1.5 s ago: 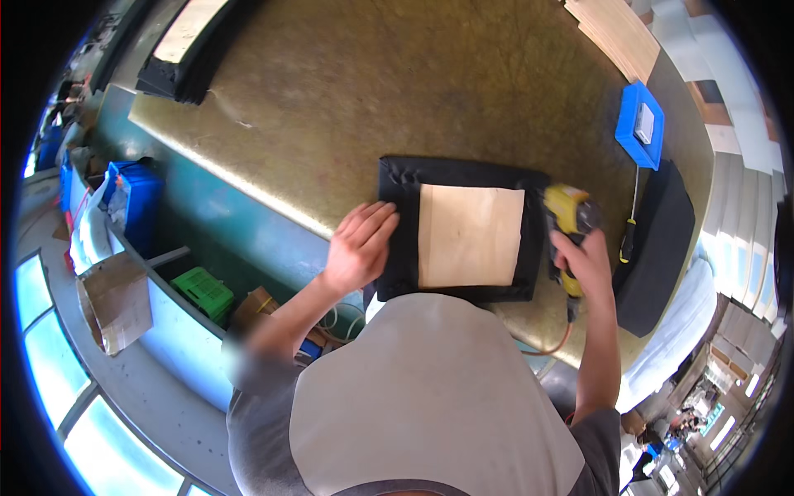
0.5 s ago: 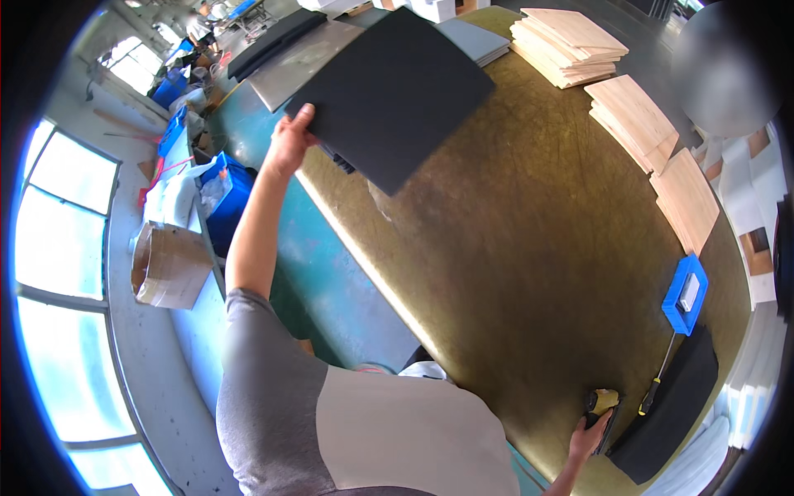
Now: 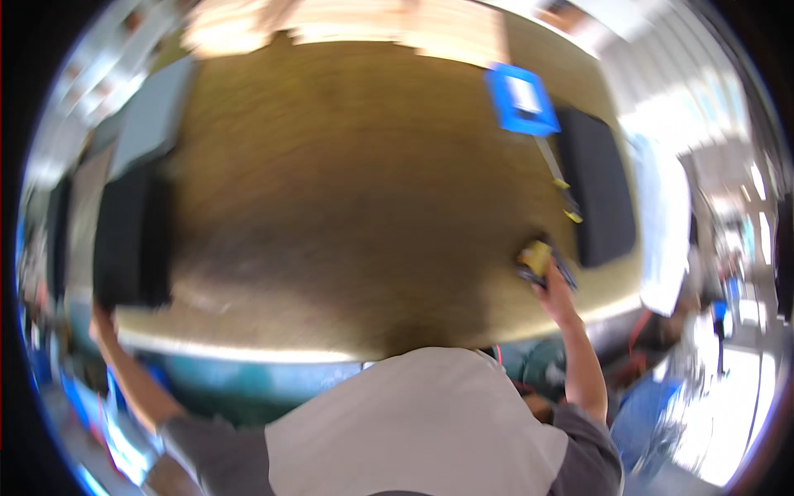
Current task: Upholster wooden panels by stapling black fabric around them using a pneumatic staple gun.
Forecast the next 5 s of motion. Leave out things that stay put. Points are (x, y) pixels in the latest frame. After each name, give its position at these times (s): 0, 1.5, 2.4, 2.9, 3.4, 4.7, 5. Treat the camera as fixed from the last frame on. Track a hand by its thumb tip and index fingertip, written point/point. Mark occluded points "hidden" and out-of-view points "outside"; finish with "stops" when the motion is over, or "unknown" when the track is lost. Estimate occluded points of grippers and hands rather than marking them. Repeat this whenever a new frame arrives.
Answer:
yellow pneumatic staple gun: (542, 265) (573, 282) stops
black fabric sheet: (595, 186) (620, 201) (428, 225) (422, 219) (411, 214) (410, 218) (359, 271)
light wooden board: (457, 27) (457, 27) (457, 27) (457, 27) (457, 27) (518, 57) (443, 197)
left hand: (100, 294)/(97, 296) (566, 239)/(561, 243) (381, 301)/(379, 312) (370, 310)/(361, 318) (497, 284)/(495, 262) (514, 293)/(513, 271) (524, 300)/(521, 275)
right hand: (535, 287)/(548, 256) (595, 246)/(602, 248) (446, 245)/(439, 216) (483, 240)/(480, 233) (504, 258)/(494, 236) (587, 92)/(580, 88) (530, 224)/(518, 218)

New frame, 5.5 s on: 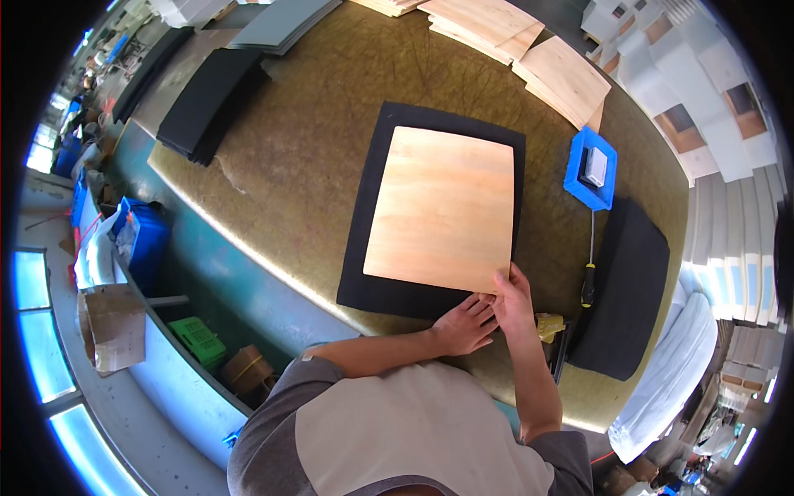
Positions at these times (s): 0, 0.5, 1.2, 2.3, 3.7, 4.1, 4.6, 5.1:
yellow pneumatic staple gun: (551, 341) (551, 341) (551, 341) (551, 341) (529, 196) (528, 200) (504, 188) (446, 159)
black fabric sheet: (360, 229) (361, 226) (362, 220) (442, 156) (438, 156) (465, 158) (433, 150) (402, 143)
light wooden board: (443, 208) (440, 208) (441, 210) (437, 231) (439, 225) (442, 227) (435, 224) (430, 225)
left hand: (491, 343)/(496, 319) (490, 345)/(496, 324) (486, 344)/(494, 332) (483, 217)/(484, 195) (495, 213)/(492, 197) (452, 179)/(443, 151) (417, 178)/(405, 156) (416, 177)/(407, 155)
right hand: (498, 271)/(492, 263) (493, 266)/(485, 260) (507, 233)/(516, 241) (498, 196)/(495, 183) (523, 204)/(524, 206) (523, 210)/(522, 208) (499, 194)/(500, 196) (442, 171)/(443, 173)

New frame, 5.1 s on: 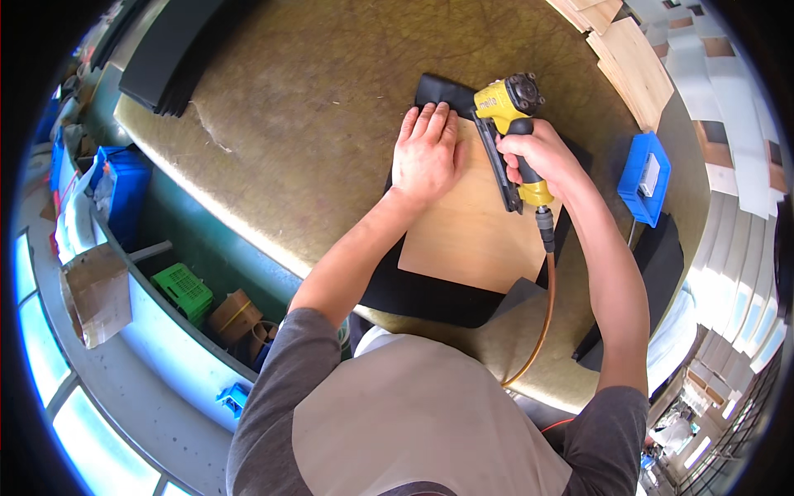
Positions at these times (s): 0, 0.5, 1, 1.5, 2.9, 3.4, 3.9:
yellow pneumatic staple gun: (511, 136) (589, 286) (584, 317) (584, 317) (546, 318) (548, 302) (507, 293)
black fabric sheet: (449, 97) (505, 120) (447, 293) (461, 285) (421, 240) (471, 259) (451, 257)
light wooden board: (475, 211) (486, 211) (485, 208) (481, 206) (489, 184) stops
left hand: (461, 142)/(454, 113) (457, 140)/(451, 115) (468, 162)/(473, 139) (502, 267)/(519, 247) (530, 250)/(538, 232) (454, 236)/(474, 197) (448, 226)/(465, 204)
right hand: (501, 148)/(501, 149) (574, 279)/(580, 274) (492, 319)/(490, 308) (516, 304)/(519, 303) (532, 322)/(533, 324) (535, 306)/(536, 300) (492, 309)/(496, 306)

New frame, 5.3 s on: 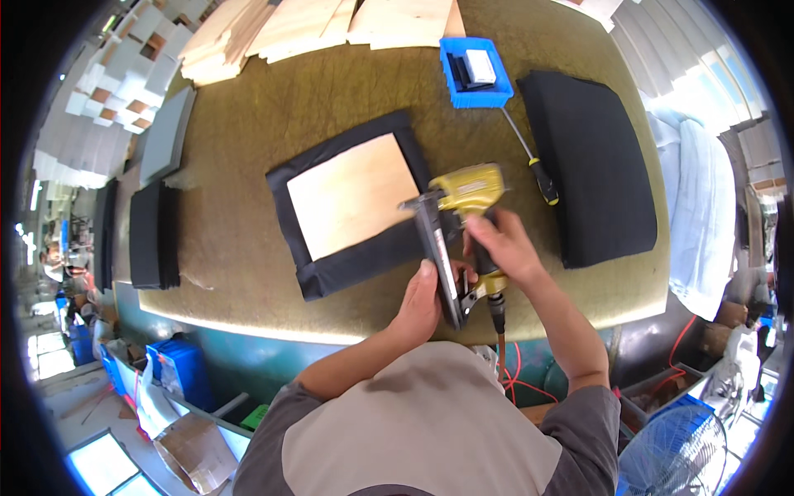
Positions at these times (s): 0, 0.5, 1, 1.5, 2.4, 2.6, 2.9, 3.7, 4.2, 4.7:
yellow pneumatic staple gun: (462, 229) (383, 264) (411, 227) (440, 232) (465, 266) (475, 263) (480, 282) (384, 285) (507, 259) (531, 260)
black fabric sheet: (360, 260) (360, 260) (360, 260) (360, 260) (360, 260) (360, 260) (366, 257) (367, 246) (381, 258) (420, 257)
light wooden board: (354, 196) (354, 196) (354, 196) (354, 196) (354, 196) (354, 196) (352, 196) (354, 195) (376, 197) (358, 272)
strip of staples: hidden (457, 77) (452, 168) (442, 221) hidden hidden hidden hidden hidden hidden
left hand: (423, 258)/(455, 273) (429, 311)/(402, 281) (439, 260)/(423, 238) (494, 287)/(458, 238) (442, 265)/(441, 242) (434, 267)/(439, 243) (362, 293)/(363, 266) (345, 268)/(342, 242) (339, 170)/(336, 146) (324, 310)/(305, 295)
right hand: (464, 219)/(464, 220) (469, 91)/(464, 91) (469, 172)/(467, 161) (456, 250)/(447, 216) (481, 243)/(461, 256) (483, 257)/(471, 251) (455, 296)/(458, 274) (368, 301)/(378, 291) (493, 279)/(506, 258) (420, 202)/(427, 187)

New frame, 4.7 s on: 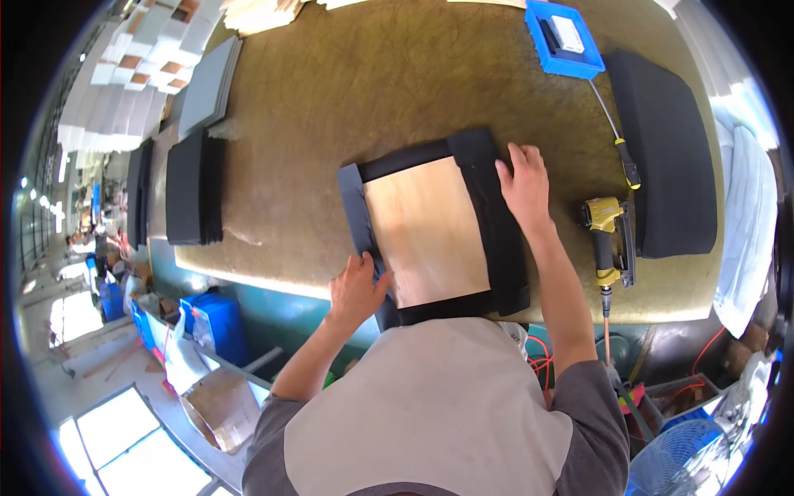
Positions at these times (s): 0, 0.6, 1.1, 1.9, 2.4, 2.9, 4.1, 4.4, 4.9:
yellow pneumatic staple gun: (607, 242) (607, 242) (607, 242) (609, 243) (533, 184) (550, 179) (490, 160) (490, 160) (564, 162)
black fabric sheet: (496, 223) (499, 224) (499, 238) (503, 241) (505, 247) (488, 222) (464, 204) (404, 191) (468, 229)
light wooden board: (428, 233) (431, 237) (429, 242) (430, 249) (439, 249) (430, 242) (431, 249) (422, 247) (431, 247)
left hand: (386, 270)/(365, 253) (461, 159)/(465, 145) (480, 157)/(484, 156) (498, 202)/(495, 176) (502, 202)/(502, 181) (456, 202)/(451, 184) (385, 236)/(377, 217) (389, 242)/(382, 216) (392, 239)/(387, 213)
right hand: (498, 166)/(507, 150) (497, 150)/(498, 145) (494, 173)/(488, 160) (604, 261)/(625, 231) (535, 204)/(541, 202) (551, 202)/(561, 187) (396, 226)/(383, 212) (476, 198)/(473, 179) (557, 166)/(563, 148)

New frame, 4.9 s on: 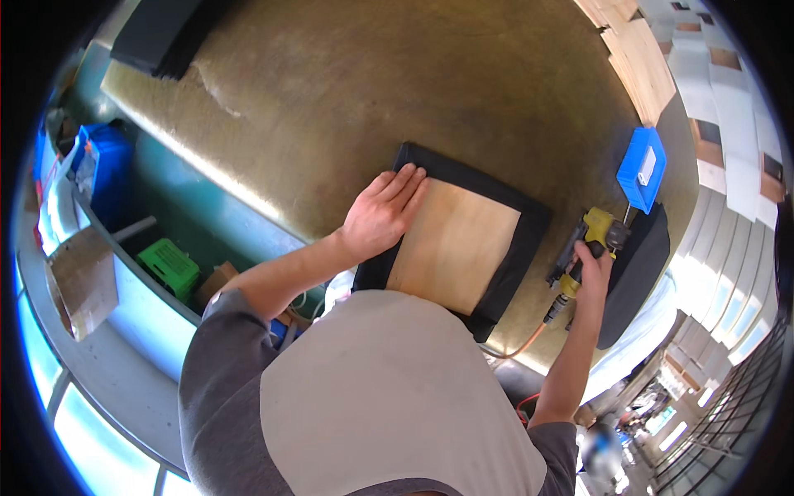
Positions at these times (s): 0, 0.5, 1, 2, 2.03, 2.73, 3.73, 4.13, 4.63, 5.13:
yellow pneumatic staple gun: (587, 250) (456, 188) (523, 236) (544, 257) (545, 252) (495, 200) (594, 242) stops
black fabric sheet: (515, 267) (491, 298) (489, 302) (500, 292) (499, 290) (499, 292) (408, 220) (506, 239) (502, 243) (489, 272)
light wooden board: (453, 246) (445, 253) (445, 247) (452, 255) (452, 251) (449, 257) (444, 146) (443, 225) (439, 233) (439, 241)
left hand: (408, 204)/(423, 177) (417, 211)/(431, 182) (419, 213)/(433, 189) (464, 231)/(474, 202) (465, 230)/(474, 201) (461, 233)/(467, 210) (466, 172)/(481, 140) (453, 245)/(470, 237) (503, 175)/(517, 154) (506, 204)/(516, 203)
right hand: (573, 242)/(582, 230) (465, 201)/(460, 194) (506, 248)/(505, 237) (535, 258)/(535, 254) (532, 255)/(532, 252) (487, 214)/(485, 213) (450, 272)/(470, 250) (527, 222)/(533, 216) (531, 198)/(537, 197) (506, 224)/(507, 212)

